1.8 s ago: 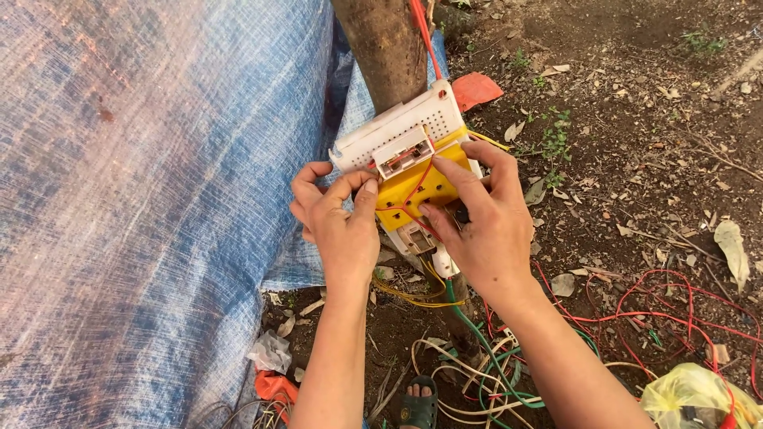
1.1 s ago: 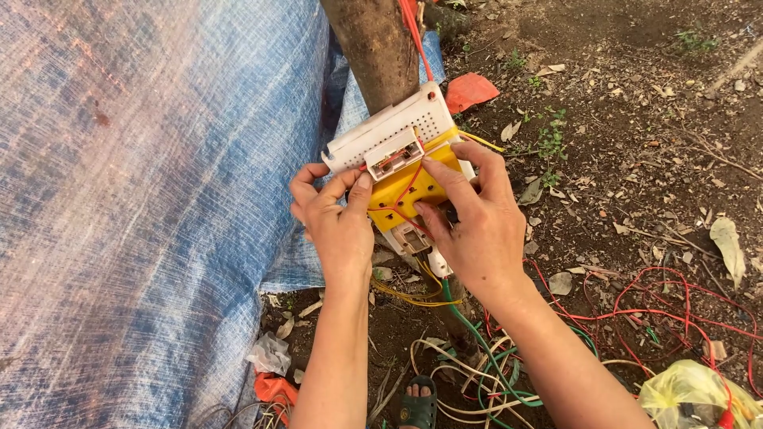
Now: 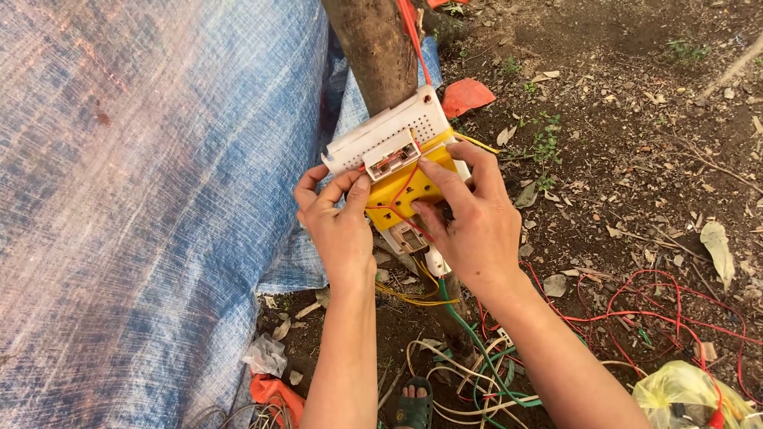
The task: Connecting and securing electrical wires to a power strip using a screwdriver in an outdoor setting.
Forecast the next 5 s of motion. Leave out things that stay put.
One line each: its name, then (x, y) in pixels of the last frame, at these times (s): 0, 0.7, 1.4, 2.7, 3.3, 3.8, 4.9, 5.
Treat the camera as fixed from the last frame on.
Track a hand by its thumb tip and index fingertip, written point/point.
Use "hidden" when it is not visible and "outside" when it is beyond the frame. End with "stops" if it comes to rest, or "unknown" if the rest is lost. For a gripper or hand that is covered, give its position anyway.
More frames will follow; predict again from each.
short red wire: (391, 205) (390, 203) (398, 203) (399, 147) (391, 117) (396, 130) (419, 213) (418, 217)
black-handled screwdriver: (445, 212) (444, 211) (467, 240) hidden (456, 124) (487, 154) (439, 242) (434, 260)
left hand: (368, 179)/(369, 179) (366, 177)/(368, 178) (365, 203)/(360, 184) (368, 163)/(368, 162) (365, 159)/(362, 157) (367, 176)/(365, 167) (412, 258)/(410, 241) (411, 254)/(408, 232)
right hand: (424, 208)/(428, 164) (426, 207)/(428, 164) (434, 221)/(446, 206) (436, 159)/(437, 150) (433, 111)/(432, 106) (454, 143)/(446, 122) (424, 232)/(424, 232) (429, 253)/(422, 256)

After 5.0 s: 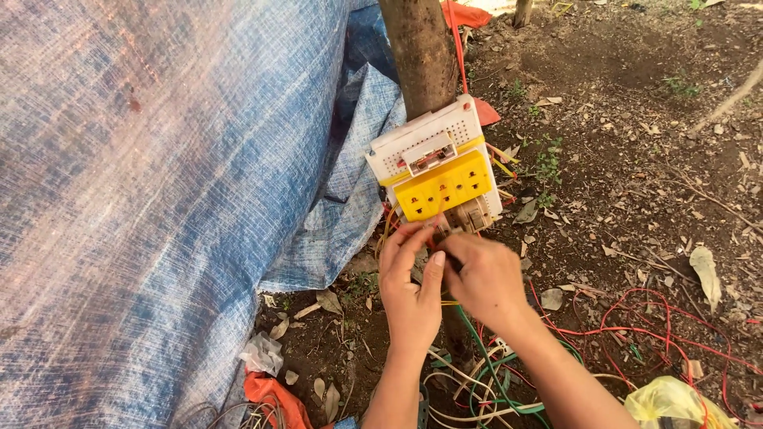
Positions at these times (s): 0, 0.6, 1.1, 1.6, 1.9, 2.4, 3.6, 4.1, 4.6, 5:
short red wire: (440, 219) (438, 330) (443, 393) (473, 422) (478, 413) (490, 388) (490, 413) (492, 404) stops
black-handled screwdriver: (453, 261) (482, 335) (512, 414) (552, 419) (551, 409) (560, 400) outside (558, 412) (559, 416) (574, 408)
left hand: (438, 252)/(434, 231) (458, 336)/(426, 285) (451, 401)/(458, 391) outside/(484, 428) (476, 423)/(470, 426) (491, 400)/(486, 391) (499, 423)/(502, 417) (491, 414)/(495, 407) (496, 422)/(499, 414) (483, 411)/(487, 387)
right hand: (449, 254)/(442, 256) (452, 355)/(448, 341) (476, 411)/(467, 402) (508, 417)/(507, 419) (508, 404)/(511, 412) (518, 389)/(519, 386) (522, 413)/(521, 410) (522, 408)/(521, 403) (517, 412)/(511, 408) (532, 398)/(535, 403)

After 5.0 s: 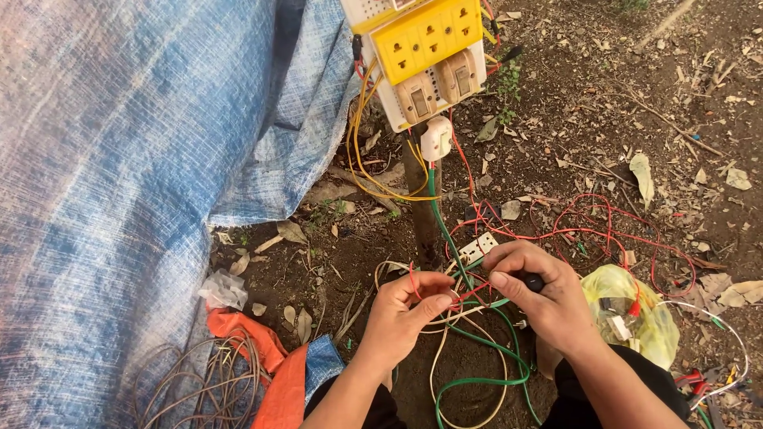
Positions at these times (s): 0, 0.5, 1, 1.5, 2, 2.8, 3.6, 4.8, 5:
short red wire: (459, 298) (457, 328) (468, 347) (456, 341) (457, 340) (453, 335) (459, 331) (442, 259) (454, 271)
black-handled screwdriver: (532, 282) (528, 283) (509, 294) (509, 288) (517, 289) (511, 288) (515, 283) (483, 272) (493, 284)
left hand: (448, 301)/(451, 282) (439, 288)/(463, 300) (462, 311)/(482, 324) (466, 314)/(481, 317) (464, 313)/(480, 316) (462, 309)/(473, 310) (460, 305)/(473, 305) (441, 263)/(445, 264) (447, 276)/(453, 272)
right hand: (493, 281)/(496, 286) (499, 286)/(477, 268) (470, 300)/(469, 302) (479, 291)/(476, 294) (478, 299)/(479, 302) (473, 293)/(482, 300) (477, 288)/(477, 292) (447, 270)/(439, 270) (456, 278)/(452, 283)

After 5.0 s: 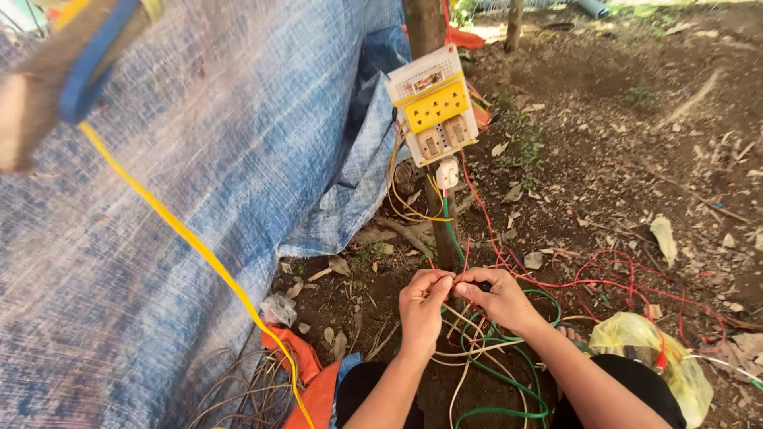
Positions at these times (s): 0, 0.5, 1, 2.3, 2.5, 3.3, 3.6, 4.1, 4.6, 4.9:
short red wire: (454, 275) (467, 264) (456, 221) (435, 190) (435, 190) (440, 186) (439, 188) (436, 195) stops
black-handled screwdriver: (484, 287) hidden hidden (469, 206) (470, 206) (473, 205) (470, 209) (467, 213) (459, 219) (460, 219)
left hand: (449, 277)/(454, 275) (451, 262)/(458, 256) (439, 221)/(445, 215) (430, 193)/(432, 188) (429, 194)/(430, 190) (436, 196)/(432, 188) (434, 199)/(434, 190) (428, 206)/(427, 198) stops
right hand: (456, 280)/(453, 285) (473, 262)/(472, 261) (468, 219)/(464, 216) (451, 194)/(447, 187) (450, 195)/(447, 186) (448, 195)/(450, 178) (443, 201)/(445, 186) (438, 213)/(444, 195) (431, 221)/(437, 198) (432, 219)/(437, 196)

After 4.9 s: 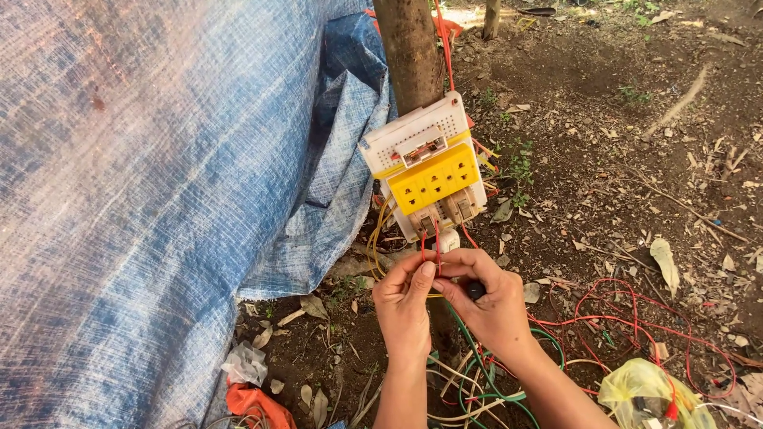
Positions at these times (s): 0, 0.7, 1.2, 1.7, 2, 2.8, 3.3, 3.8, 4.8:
short red wire: (435, 254) (446, 261) (452, 159) (444, 126) (445, 127) (502, 307) (527, 324) (524, 319) (516, 316)
black-handled screwdriver: (475, 290) (489, 295) (486, 146) (471, 103) (475, 112) (557, 325) (564, 341) (557, 329) (549, 327)
left hand: (432, 269)/(431, 255) (443, 271)/(427, 252) (413, 144)/(423, 144) (409, 130)/(414, 122) (407, 130)/(413, 125) (500, 322)/(502, 315) (525, 351)/(529, 346) (519, 341)/(513, 338) (513, 336)/(519, 338)
right hand: (437, 287)/(443, 258) (462, 279)/(455, 261) (456, 136)/(452, 129) (446, 103)/(443, 98) (454, 104)/(454, 99) (522, 306)/(520, 287) (528, 334)/(515, 326) (523, 325)/(518, 325) (513, 325)/(510, 316)

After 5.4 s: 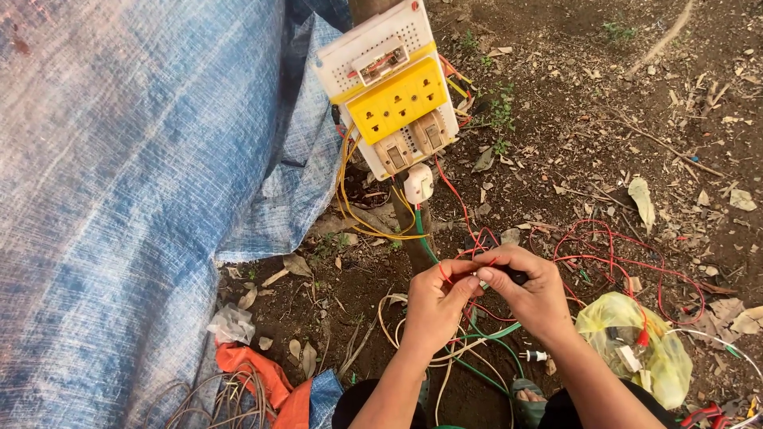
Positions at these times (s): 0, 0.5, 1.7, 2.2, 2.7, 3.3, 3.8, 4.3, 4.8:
short red wire: (463, 269) (468, 260) (478, 266) (478, 265) (475, 263) (470, 265) (462, 269) (483, 254) (517, 243)
black-handled screwdriver: (515, 276) (531, 270) (517, 274) (513, 273) (512, 270) (512, 253) (498, 268) (526, 245) (557, 238)
right hand: (482, 274)/(477, 262) (499, 263)/(496, 265) (493, 249)/(496, 255) (489, 249)/(492, 254) (490, 248)/(493, 248) (482, 249)/(481, 250) (469, 258)/(469, 261) (487, 241)/(491, 238) (527, 236)/(529, 234)

